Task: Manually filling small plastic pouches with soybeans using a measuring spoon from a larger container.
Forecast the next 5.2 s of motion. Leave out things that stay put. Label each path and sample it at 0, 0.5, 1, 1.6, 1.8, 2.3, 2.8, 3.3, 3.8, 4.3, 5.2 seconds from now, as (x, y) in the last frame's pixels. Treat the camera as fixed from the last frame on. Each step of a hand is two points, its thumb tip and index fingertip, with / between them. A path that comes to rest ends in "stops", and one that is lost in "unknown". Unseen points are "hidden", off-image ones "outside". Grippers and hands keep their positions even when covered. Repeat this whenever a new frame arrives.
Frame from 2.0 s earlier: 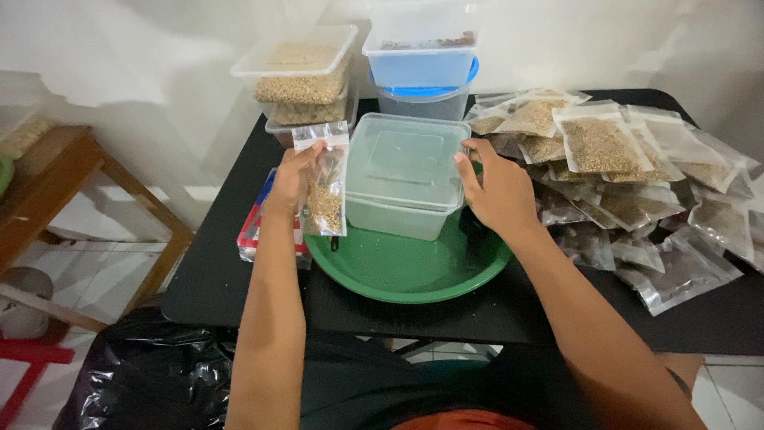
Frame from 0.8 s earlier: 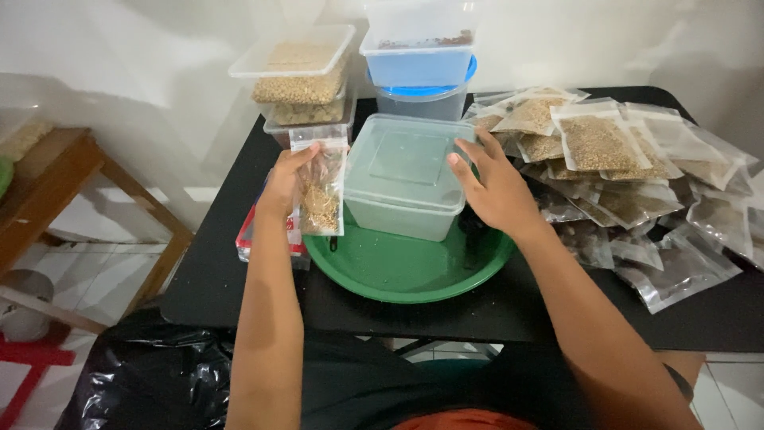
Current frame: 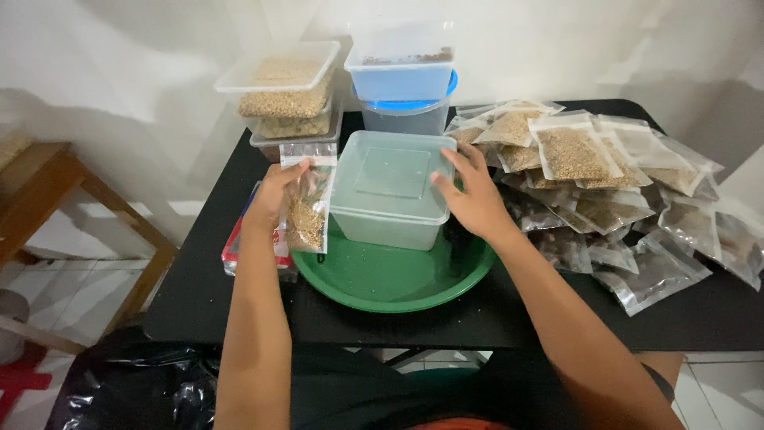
small clear pouch of grain: (308, 201) (305, 204) (306, 206) (305, 203) (304, 204) (307, 204) (355, 186) (434, 164) (471, 177) (472, 195) (465, 201)
empty clear lidded container: (392, 188) (393, 186) (384, 185) (384, 184) (383, 184) (383, 182) (413, 169) (413, 169) (419, 179) (406, 185) (391, 188)
left hand: (315, 162)/(313, 178) (313, 162)/(306, 179) (313, 167)/(313, 188) (311, 165)/(306, 181) (312, 165)/(309, 182) (313, 163)/(314, 182) (333, 147)/(348, 176) (350, 118)/(339, 132) (372, 141)/(339, 142) (349, 149)/(341, 124) (358, 142)/(342, 131)
right hand: (435, 171)/(444, 151) (430, 176)/(445, 154) (387, 223)/(374, 216) (402, 218)/(390, 213) (400, 218)/(395, 214) (397, 223)/(395, 209) (394, 198)/(389, 184) (447, 148)/(439, 143) (470, 141)/(459, 153) (457, 131)/(460, 133) (473, 139)/(467, 133)

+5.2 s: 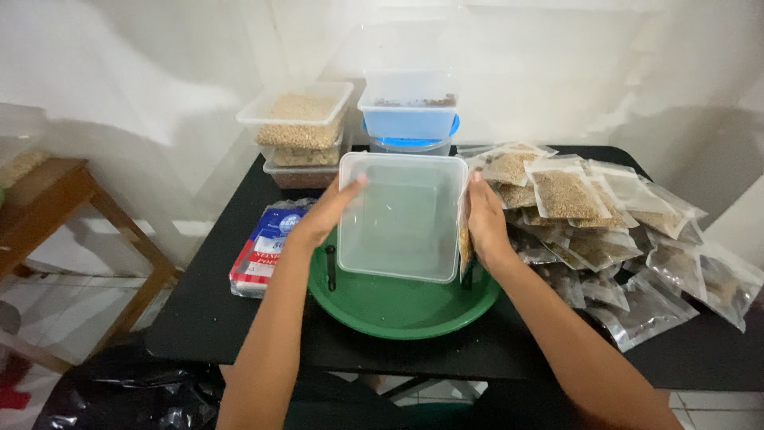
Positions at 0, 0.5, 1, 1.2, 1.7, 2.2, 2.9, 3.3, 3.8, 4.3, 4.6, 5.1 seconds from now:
small clear pouch of grain: (464, 233) (462, 234) (470, 225) (459, 232) (457, 232) (452, 231) (448, 219) (431, 231) (416, 240) (420, 253) (414, 269) (412, 264)
empty clear lidded container: (401, 217) (394, 219) (391, 221) (392, 223) (391, 221) (392, 218) (403, 199) stops
left hand: (369, 174)/(353, 163) (351, 153)/(352, 164) (346, 158)/(354, 171) (348, 159)/(357, 175) (346, 159)/(355, 173) (352, 165)/(343, 166) (398, 202)/(387, 197) (407, 205)/(409, 211) (410, 205)/(400, 220) (410, 208)/(400, 225) (422, 215)/(407, 232) (417, 214)/(415, 225)
right hand: (474, 177)/(467, 171) (469, 183)/(454, 179) (483, 178)/(469, 163) (466, 179)/(449, 162) (466, 186)/(455, 166) (461, 181)/(455, 160) (481, 176)/(465, 186) (460, 192)/(450, 200) (435, 206)/(433, 215) (430, 204)/(445, 225) (425, 221)/(437, 234) (433, 222)/(440, 247)

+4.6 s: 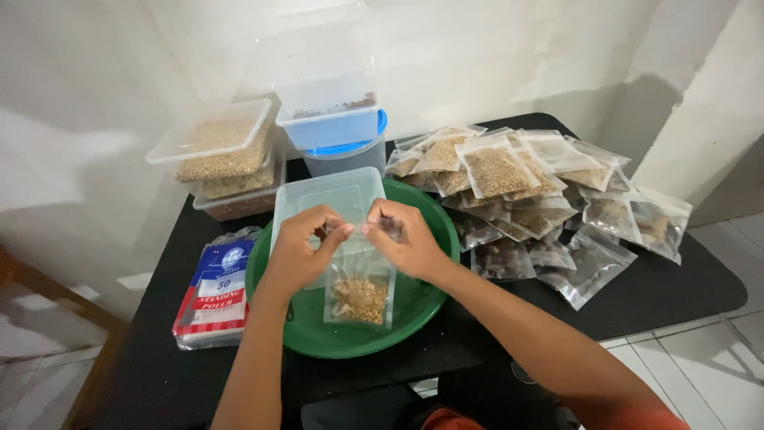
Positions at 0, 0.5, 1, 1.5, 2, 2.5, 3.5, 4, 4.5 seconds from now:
small clear pouch of grain: (359, 277) (353, 274) (351, 272) (339, 259) (336, 261) (340, 229) (418, 266) (533, 192) (504, 154)
left hand: (354, 221)/(344, 241) (347, 222)/(349, 234) (350, 224)/(342, 234) (326, 213)/(333, 221) (343, 223)/(343, 234) (340, 215)/(339, 226) (426, 309)/(354, 267) (500, 281)/(496, 271) (497, 233)/(486, 232)
right hand: (362, 226)/(377, 236) (367, 226)/(380, 249) (356, 225)/(361, 243) (364, 218)/(364, 236) (354, 231)/(364, 243) (371, 211)/(373, 214) (472, 309)/(475, 277) (588, 206)/(573, 203) (543, 156)/(533, 160)

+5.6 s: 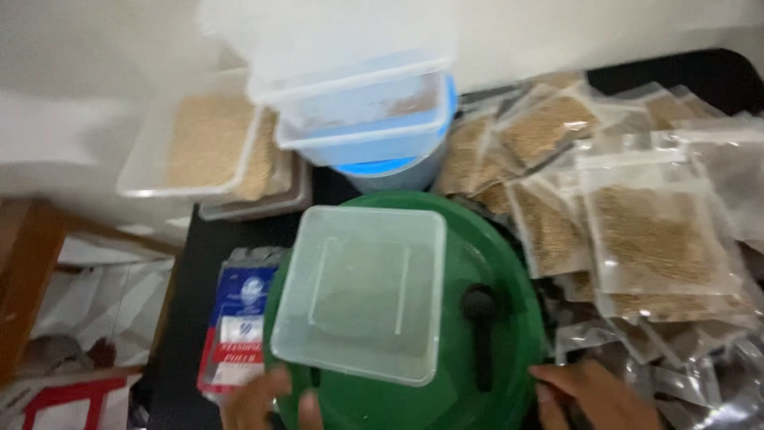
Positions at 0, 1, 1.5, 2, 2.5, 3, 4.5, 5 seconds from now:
empty clear lidded container: (361, 293) (402, 315) (408, 308) (396, 281) (396, 281) (396, 281) (349, 328) (268, 308)
clear container of soybeans: (203, 143) (203, 143) (203, 143) (203, 143) (224, 148) (215, 157) hidden hidden
left hand: (304, 378)/(265, 358) (340, 389)/(316, 378) (324, 400)/(317, 375) (150, 276)/(132, 252) (140, 192)/(147, 200) (132, 201)/(139, 206) (353, 418)/(328, 372) (252, 420)/(226, 429)
right hand: (540, 387)/(529, 368) (498, 357)/(511, 359) (509, 348)/(522, 354) unknown

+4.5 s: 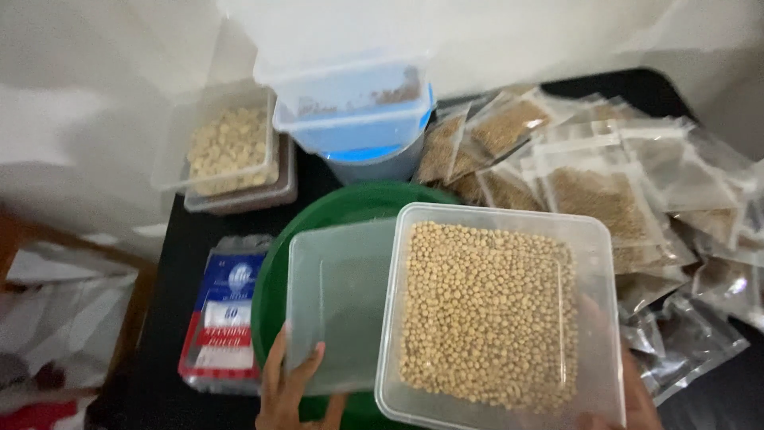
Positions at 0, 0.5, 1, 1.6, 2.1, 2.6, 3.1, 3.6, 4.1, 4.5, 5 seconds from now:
empty clear lidded container: (340, 305) (267, 279) (177, 280) (237, 289) (178, 211) (174, 110) (180, 106) stops
clear container of soybeans: hidden hidden (389, 324) (360, 304) (360, 304) (360, 304) (360, 304) (386, 315) (373, 305) (384, 322) (386, 321)
left hand: (347, 387)/(325, 339) (255, 381)/(231, 388) (183, 392)/(131, 400) (209, 391)/(171, 362) (132, 322)/(80, 309) (123, 162)/(91, 139) (270, 245)/(257, 196) (376, 287)/(367, 242) (377, 284)/(362, 251) (375, 275)/(362, 243) (358, 277)/(345, 245)

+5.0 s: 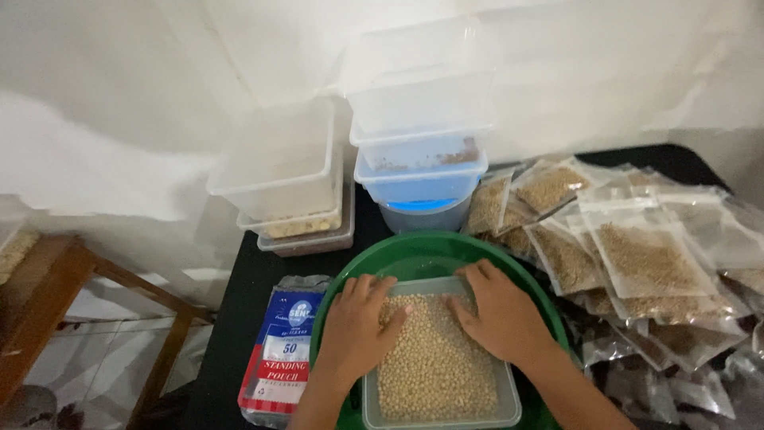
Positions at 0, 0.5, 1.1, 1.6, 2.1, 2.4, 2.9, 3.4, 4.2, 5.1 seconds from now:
clear container of soybeans: (432, 356) (433, 352) (431, 353) (432, 342) (428, 333) (428, 331) (427, 332) (427, 338) (429, 343) (430, 335)
left hand: (409, 309)/(396, 280) (398, 302)/(391, 280) (350, 280)/(364, 278) (337, 271)/(358, 274) (345, 274)/(361, 283) (348, 276)/(355, 299) (351, 279)/(350, 316) (350, 280)/(344, 320) (354, 282)/(342, 324) (359, 298)/(364, 330)
right hand: (449, 299)/(456, 276) (445, 296)/(464, 272) (399, 299)/(412, 284) (352, 300)/(364, 283) (345, 306)/(360, 290) (344, 308)/(364, 291) (347, 298)/(358, 289) (341, 303)/(356, 293) (357, 301)/(377, 283) (360, 304)/(366, 296)

